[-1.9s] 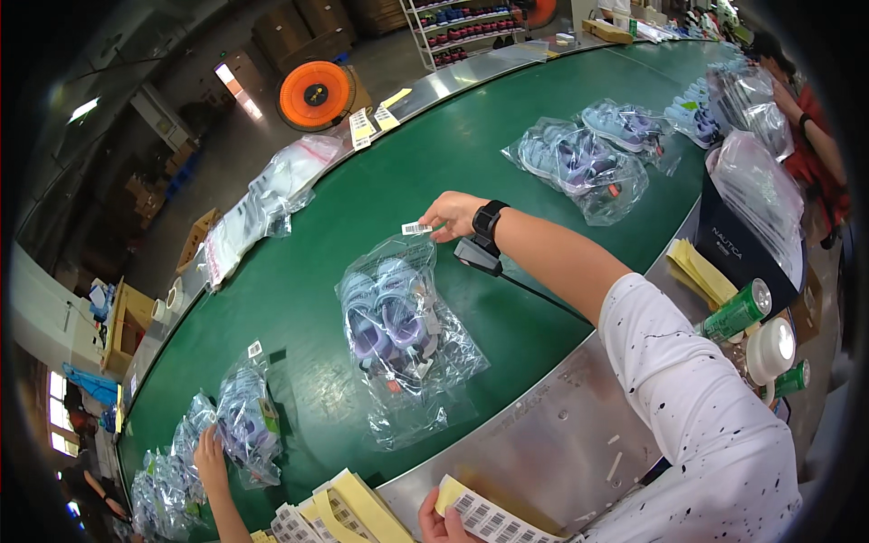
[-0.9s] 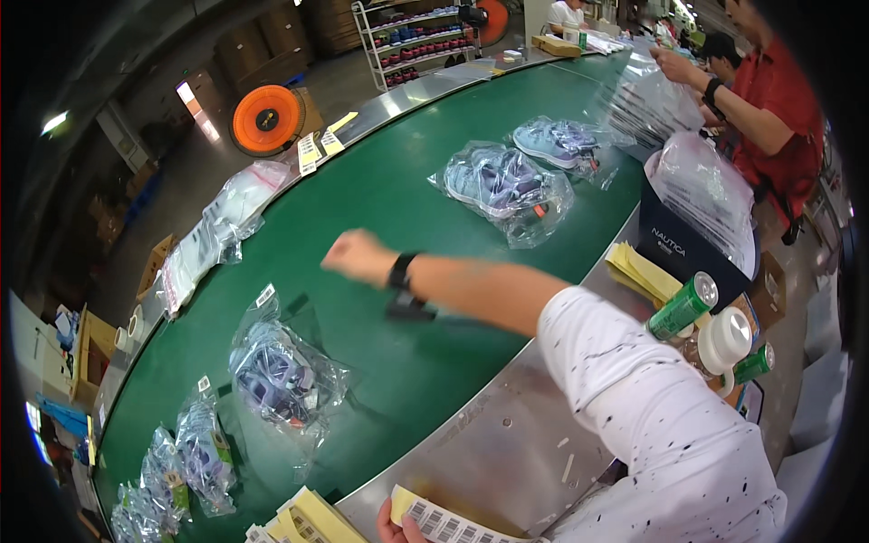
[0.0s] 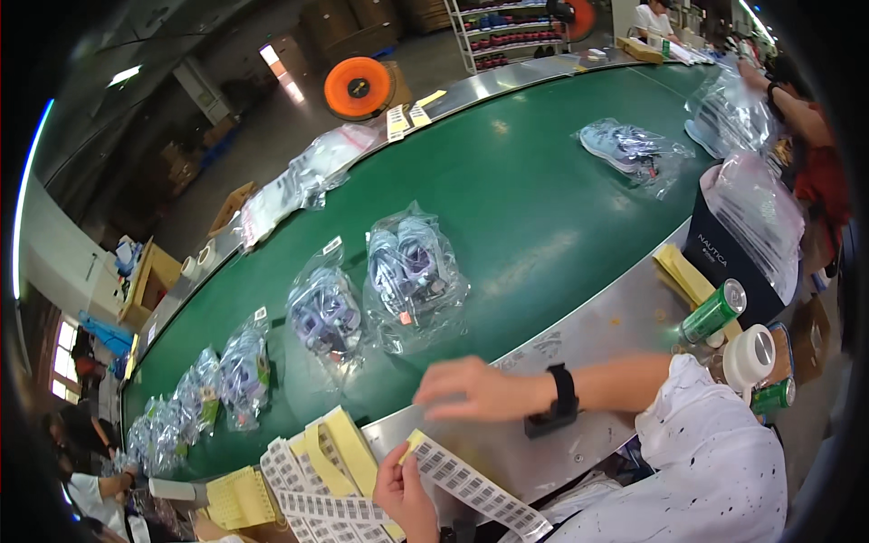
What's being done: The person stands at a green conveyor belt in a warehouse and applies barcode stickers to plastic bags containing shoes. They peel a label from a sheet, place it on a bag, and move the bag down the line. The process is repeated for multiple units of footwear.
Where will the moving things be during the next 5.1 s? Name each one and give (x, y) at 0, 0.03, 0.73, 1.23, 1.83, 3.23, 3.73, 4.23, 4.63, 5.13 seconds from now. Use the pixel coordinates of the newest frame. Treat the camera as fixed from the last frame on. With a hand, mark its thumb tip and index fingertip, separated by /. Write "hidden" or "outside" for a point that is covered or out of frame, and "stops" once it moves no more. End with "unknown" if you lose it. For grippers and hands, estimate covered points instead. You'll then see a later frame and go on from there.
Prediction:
barcode label strip with yellow backing: (475, 486) (474, 488) (481, 479) (485, 469) (499, 448) (507, 441) (517, 432) (522, 435) (515, 416) (519, 419)
bagged pair of blue shoes: (411, 276) (411, 276) (411, 276) (411, 276) (389, 289) (386, 273) stops
bagged pair of blue shoes: (627, 149) (627, 149) (627, 149) (627, 149) (627, 149) (595, 158) (472, 244) (450, 258) (450, 258) (438, 267)
white barcode sticker: hidden hidden (440, 439) (438, 436) (412, 198) (428, 208) stops
white barcode sticker: hidden hidden hidden hidden hidden hidden hidden (484, 396) (521, 167) (487, 182)
left hand: (412, 457)/(407, 444) (412, 459)/(407, 446) (434, 447)/(433, 437) (451, 441)/(430, 419) (436, 442)/(417, 427) (446, 435)/(419, 420) (447, 422)/(439, 411) (463, 419)/(449, 405) (456, 415)/(431, 400) (456, 415)/(437, 401)
right hand: (434, 399)/(425, 389) (436, 413)/(428, 403) (458, 434)/(455, 426) (460, 426)/(464, 424) (407, 224)/(418, 209) (601, 166)/(601, 156) (462, 332)/(448, 313) (478, 400)/(483, 394) (488, 228)/(490, 208) (467, 219)/(478, 199)

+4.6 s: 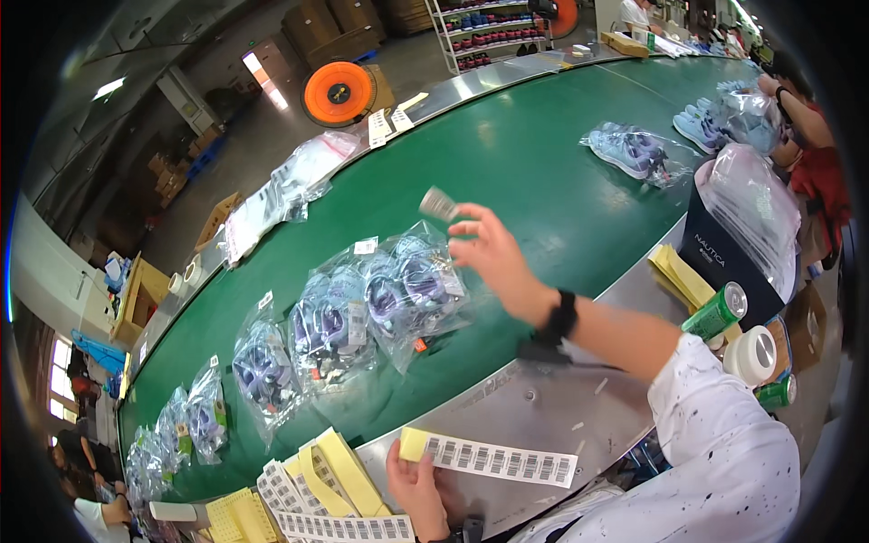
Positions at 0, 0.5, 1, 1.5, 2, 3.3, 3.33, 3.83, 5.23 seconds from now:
barcode label strip with yellow backing: (492, 459) (495, 462) (498, 462) (497, 464) (500, 463) (503, 440) (497, 437) (507, 441) (513, 444)
bagged pair of blue shoes: (411, 289) (407, 294) (403, 294) (403, 298) (369, 304) stops
bagged pair of blue shoes: (629, 152) (629, 152) (629, 152) (629, 152) (602, 145) (455, 273) (455, 273) (438, 283) (411, 300)
white barcode sticker: (439, 205) (447, 199) (436, 209) (434, 223) (407, 241) stops
white barcode sticker: hidden hidden hidden hidden hidden (450, 430) (446, 420) (464, 229) (430, 241)
left hand: (426, 458)/(400, 441) (425, 458)/(406, 442) (430, 457)/(409, 441) (429, 457)/(409, 441) (431, 456)/(414, 441) (453, 441)/(426, 422) (453, 439)/(422, 420) (444, 440)/(429, 426) (446, 444)/(432, 434)
right hand: (454, 254)/(457, 229) (441, 236)/(454, 212) (441, 214)/(444, 215) (432, 238)/(439, 224) (595, 168)/(595, 162) (458, 406)/(464, 403) (458, 391)/(462, 389) (474, 222)/(469, 224) (548, 169)/(549, 170)

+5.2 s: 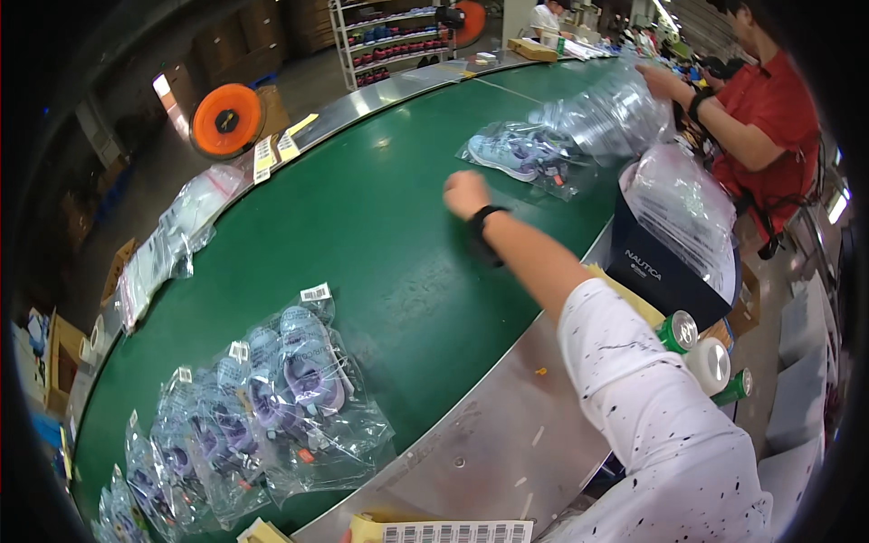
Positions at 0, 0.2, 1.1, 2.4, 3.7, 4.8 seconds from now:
barcode label strip with yellow backing: (445, 532) (441, 535) (440, 540) (435, 524) (405, 497) (471, 516)
bagged pair of blue shoes: (520, 153) (505, 157) (282, 433) stops
bagged pair of blue shoes: hidden hidden (570, 144) (570, 144) (570, 144) (396, 287)
white barcode sticker: hidden hidden (402, 536) (393, 418) (321, 276) (321, 276)
left hand: outside/(351, 533) outside/(356, 533) outside/(350, 542) (393, 527)/(354, 511) (385, 533)/(366, 520) (419, 501)/(403, 487)
right hand: (449, 194)/(450, 194) (513, 179)/(514, 174) (383, 539)/(390, 520) (377, 430)/(379, 430) (432, 195)/(430, 192) (371, 320)/(363, 320)

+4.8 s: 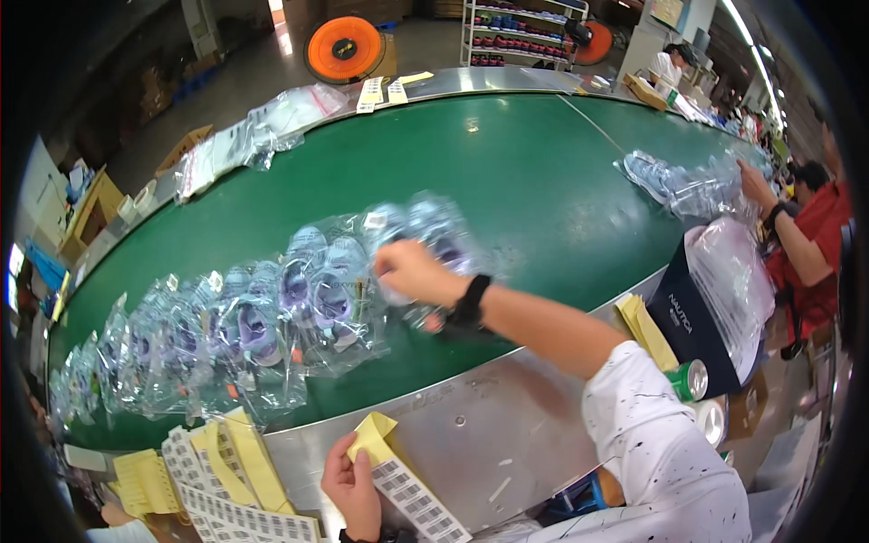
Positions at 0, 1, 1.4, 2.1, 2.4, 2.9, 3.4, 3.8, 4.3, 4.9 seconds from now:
barcode label strip with yellow backing: (405, 489) (386, 520) (386, 509) (384, 488) (385, 494) (385, 495) (387, 495) (385, 496) hidden hidden
bagged pair of blue shoes: (428, 244) (375, 296) (375, 296) (369, 292) (366, 289) (351, 295) (342, 298) (316, 278) (277, 273) (277, 273)
bagged pair of blue shoes: (659, 181) (659, 181) (659, 181) (659, 181) (659, 181) (659, 181) (659, 181) (659, 181) (659, 181) (637, 188)
white barcode sticker: hidden (359, 485) (362, 497) (432, 199) (444, 186) (404, 222) (399, 227) (372, 220) (315, 209) (315, 209)
left hand: (364, 453)/(356, 434) (359, 492)/(356, 481) (368, 489)/(341, 457) (348, 467)/(328, 444) (348, 468)/(331, 446) (346, 468)/(332, 447) (348, 468)/(334, 448) (345, 465)/(332, 446) (335, 480)/(324, 460) (339, 476)/(327, 462)
right hand: (395, 271)/(388, 267) (378, 481)/(377, 475) (384, 486)/(387, 484) (418, 230)/(434, 206) (443, 211)/(449, 196) (411, 218)/(415, 219) (418, 233)/(432, 221) (335, 268)/(351, 257) (565, 198)/(571, 195) (610, 209)/(614, 210)

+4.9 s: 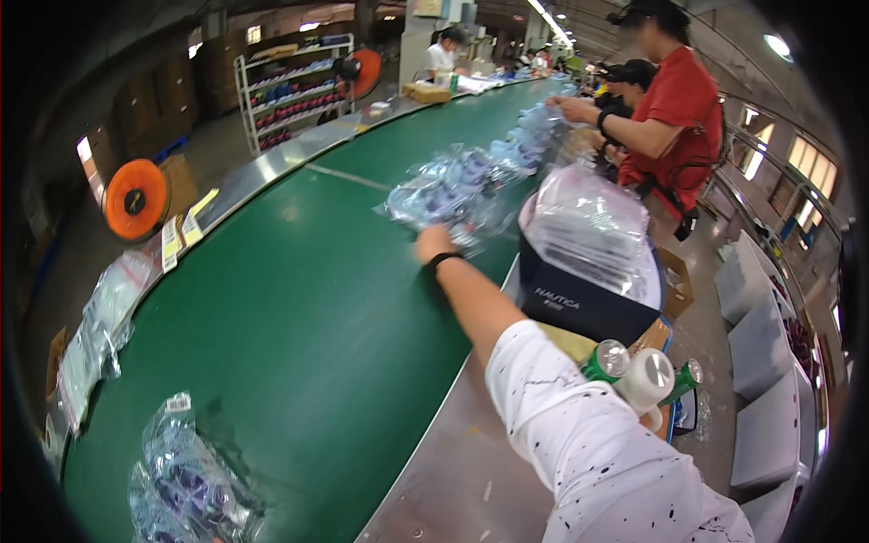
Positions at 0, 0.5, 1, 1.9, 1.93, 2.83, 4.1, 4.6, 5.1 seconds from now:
bagged pair of blue shoes: (434, 204) (171, 537) stops
bagged pair of blue shoes: hidden (435, 201) (435, 201) (435, 201) (435, 201) (435, 201) (435, 201) (419, 202) (412, 209)
white barcode sticker: hidden hidden outside outside outside (222, 437) (170, 430) stops
right hand: (421, 238)/(425, 235) outside outside outside outside (221, 442)/(224, 439) (273, 299)/(275, 303) (452, 226)/(463, 221) (432, 236)/(437, 230)

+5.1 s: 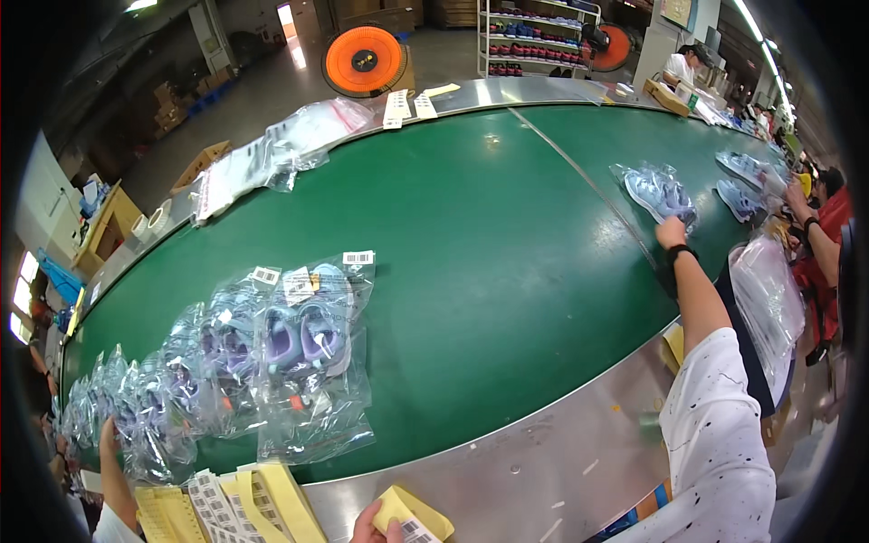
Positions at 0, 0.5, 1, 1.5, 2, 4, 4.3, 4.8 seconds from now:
barcode label strip with yellow backing: (411, 520) (419, 520) (433, 541) (441, 538) outside (436, 513) stops
bagged pair of blue shoes: (659, 194) (445, 348) (384, 401) (384, 401) (384, 401) (384, 401) (333, 362) (330, 363)
white barcode sticker: hidden hidden (409, 528) (420, 530) (422, 524) (391, 319) (376, 240) (407, 235)
left hand: (393, 522)/(380, 503) (390, 514)/(359, 493) (411, 534)/(405, 522) (427, 531)/(425, 520) (430, 527)/(426, 515) (409, 513)/(382, 490) stops
right hand: (659, 225)/(663, 222) (409, 445)/(393, 427) (435, 528)/(438, 521) (442, 522)/(436, 517) (447, 526)/(444, 519) (404, 363)/(402, 345) (358, 280)/(382, 254) (406, 267)/(413, 245)

